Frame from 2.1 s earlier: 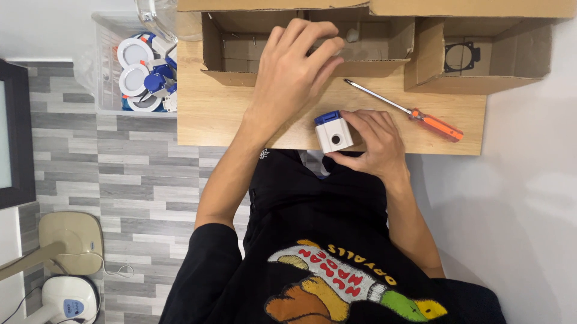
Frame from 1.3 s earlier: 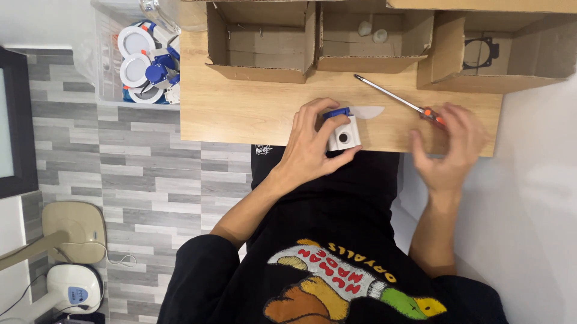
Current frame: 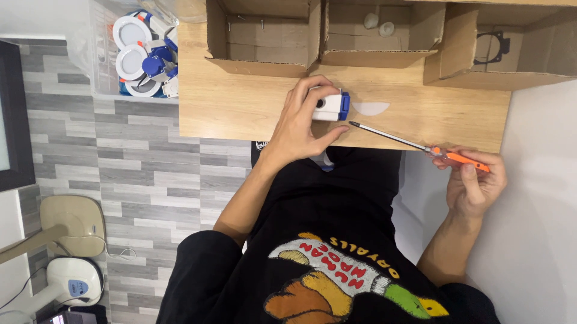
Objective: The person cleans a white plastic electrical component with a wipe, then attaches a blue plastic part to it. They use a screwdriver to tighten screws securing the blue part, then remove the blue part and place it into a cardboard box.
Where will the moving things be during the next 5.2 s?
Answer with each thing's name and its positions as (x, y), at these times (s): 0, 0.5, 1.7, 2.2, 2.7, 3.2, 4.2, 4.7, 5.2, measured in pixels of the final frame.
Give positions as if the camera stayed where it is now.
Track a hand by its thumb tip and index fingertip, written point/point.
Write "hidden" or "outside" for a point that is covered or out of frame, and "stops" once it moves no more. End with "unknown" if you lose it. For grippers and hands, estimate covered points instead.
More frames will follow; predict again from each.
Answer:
orange-handled screwdriver: (435, 151) (425, 150) (416, 154) (421, 149) (421, 151) stops
right hand: (467, 163)/(467, 157) (460, 161)/(461, 153) (450, 152)/(440, 154) (441, 164)/(453, 154) (441, 164)/(448, 154) (445, 154)/(443, 153) (435, 167)/(450, 154) (439, 165)/(449, 154) (443, 159)/(442, 155)

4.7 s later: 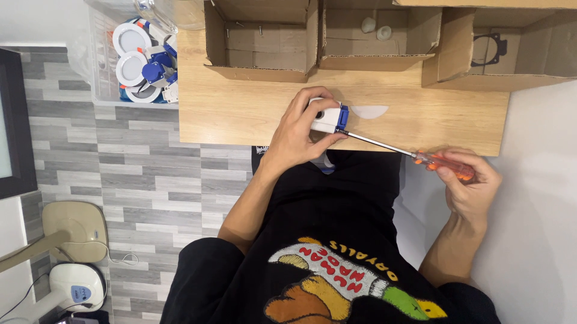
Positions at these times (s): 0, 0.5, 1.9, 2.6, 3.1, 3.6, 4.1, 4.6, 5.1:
orange-handled screwdriver: (419, 157) (419, 157) (422, 157) (423, 156) (430, 161) (451, 177) (441, 168) (433, 156) (441, 147)
small silver screw: hidden hidden (340, 130) (338, 127) (338, 116) hidden hidden hidden hidden
left hand: (346, 135)/(337, 105) (347, 136)/(338, 105) (335, 134)/(336, 106) (341, 134)/(338, 107) (337, 128)/(338, 125) (288, 102)/(278, 96) (367, 283)/(371, 277) (365, 258)/(357, 260) (326, 161)/(317, 147)
right hand: (439, 167)/(448, 157) (443, 161)/(442, 157) (443, 166)/(453, 158) (446, 167)/(449, 161) (454, 175)/(455, 167) (474, 195)/(473, 188) (473, 193)/(470, 188) (467, 178)/(463, 173) (467, 168)/(470, 162)

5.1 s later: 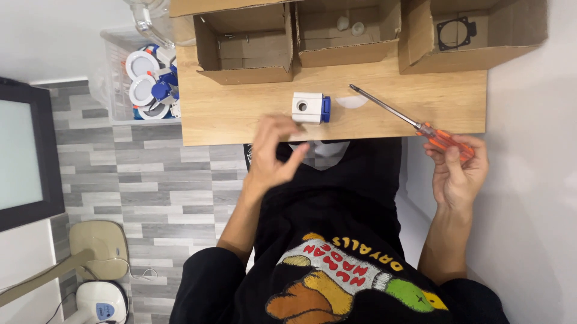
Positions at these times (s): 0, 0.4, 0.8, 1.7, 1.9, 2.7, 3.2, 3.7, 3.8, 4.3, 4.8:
orange-handled screwdriver: (425, 129) (429, 134) (428, 136) (413, 141) (412, 140) (407, 140) stops
left hand: (307, 145)/(300, 133) (326, 122)/(310, 92) (320, 123)/(309, 116) (326, 127)/(302, 131) stops
right hand: (451, 146)/(455, 140) (472, 137)/(467, 135) (471, 137)/(467, 136) (453, 141)/(452, 137) (451, 140)/(451, 138) (430, 150)/(431, 136) (433, 152)/(442, 143) (435, 148)/(437, 140) (431, 151)/(439, 141) (434, 144)/(434, 139) (436, 136)/(424, 140)

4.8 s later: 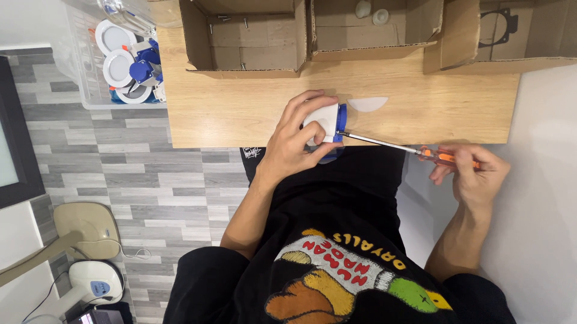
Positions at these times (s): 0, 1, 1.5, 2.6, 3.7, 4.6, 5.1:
orange-handled screwdriver: (425, 153) (428, 150) (429, 151) (425, 153) (430, 154) (460, 149) (462, 143)
small silver screw: (341, 132) (340, 133) (341, 133) (339, 133) (338, 131) (254, 47) (259, 48)
left hand: (342, 141)/(314, 143) (343, 140)/(313, 142) (344, 140)/(314, 142) (345, 140)/(313, 142) (339, 133)/(320, 136) (262, 50)/(253, 57) (348, 142)/(336, 102)
right hand: (458, 148)/(442, 149) (448, 165)/(466, 149) (452, 160)/(461, 150) (452, 151)/(449, 149) (456, 164)/(460, 157) (484, 168)/(488, 158) (502, 154)/(500, 149)

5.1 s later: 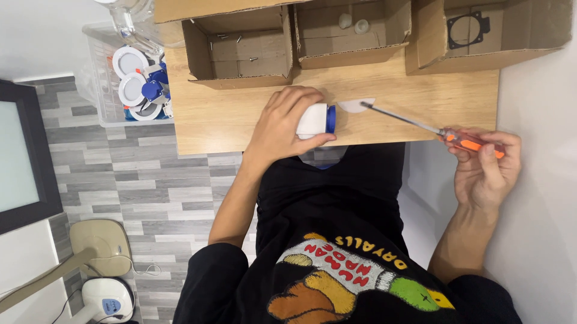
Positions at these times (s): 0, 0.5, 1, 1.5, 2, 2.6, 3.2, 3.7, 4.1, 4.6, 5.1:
orange-handled screwdriver: (448, 136) (438, 140) (426, 143) (419, 145) (417, 146) (416, 150) (413, 150) (419, 147) stops
left hand: (336, 138)/(322, 102) (338, 133)/(324, 109) (331, 131)/(329, 124) (325, 133)/(332, 124) (323, 131)/(332, 124) (323, 131)/(333, 124) stops
right hand: (487, 143)/(485, 139) (486, 142)/(483, 139) (474, 145)/(473, 140) (465, 141)/(456, 140) (440, 157)/(449, 147) (440, 152)/(440, 143) (449, 140)/(432, 144) (438, 160)/(454, 151) (444, 149)/(445, 144) (455, 138)/(438, 140) (437, 159)/(452, 144)

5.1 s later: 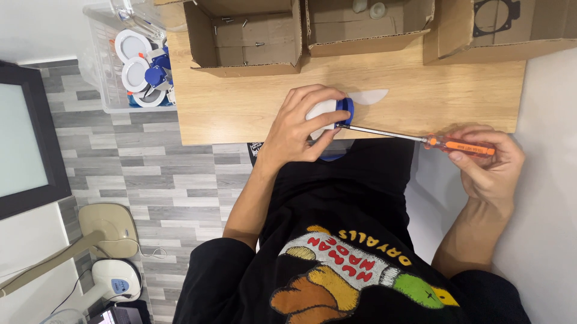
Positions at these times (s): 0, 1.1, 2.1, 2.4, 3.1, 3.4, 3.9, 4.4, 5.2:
orange-handled screwdriver: (432, 141) (429, 142) (429, 140) (429, 141) (441, 143) (450, 138) (456, 137) (459, 137) (442, 139)
small silver screw: (339, 125) (339, 126) (339, 127) (339, 126) (342, 123) (327, 104) (285, 76) (241, 47) (241, 47)
left hand: (337, 124)/(347, 116) (335, 124)/(345, 116) (334, 125)/(343, 118) (331, 124)/(343, 118) (342, 122)/(345, 115) (324, 104)/(326, 105) (271, 77)/(262, 78) (346, 133)/(335, 103) (345, 128)/(340, 116)
right hand: (451, 156)/(469, 141) (455, 149)/(463, 139) (457, 144)/(452, 132) (458, 142)/(460, 138) (471, 156)/(477, 149) (485, 154)/(487, 145) (488, 157)/(491, 146) (506, 139)/(503, 132) (495, 139)/(492, 135)

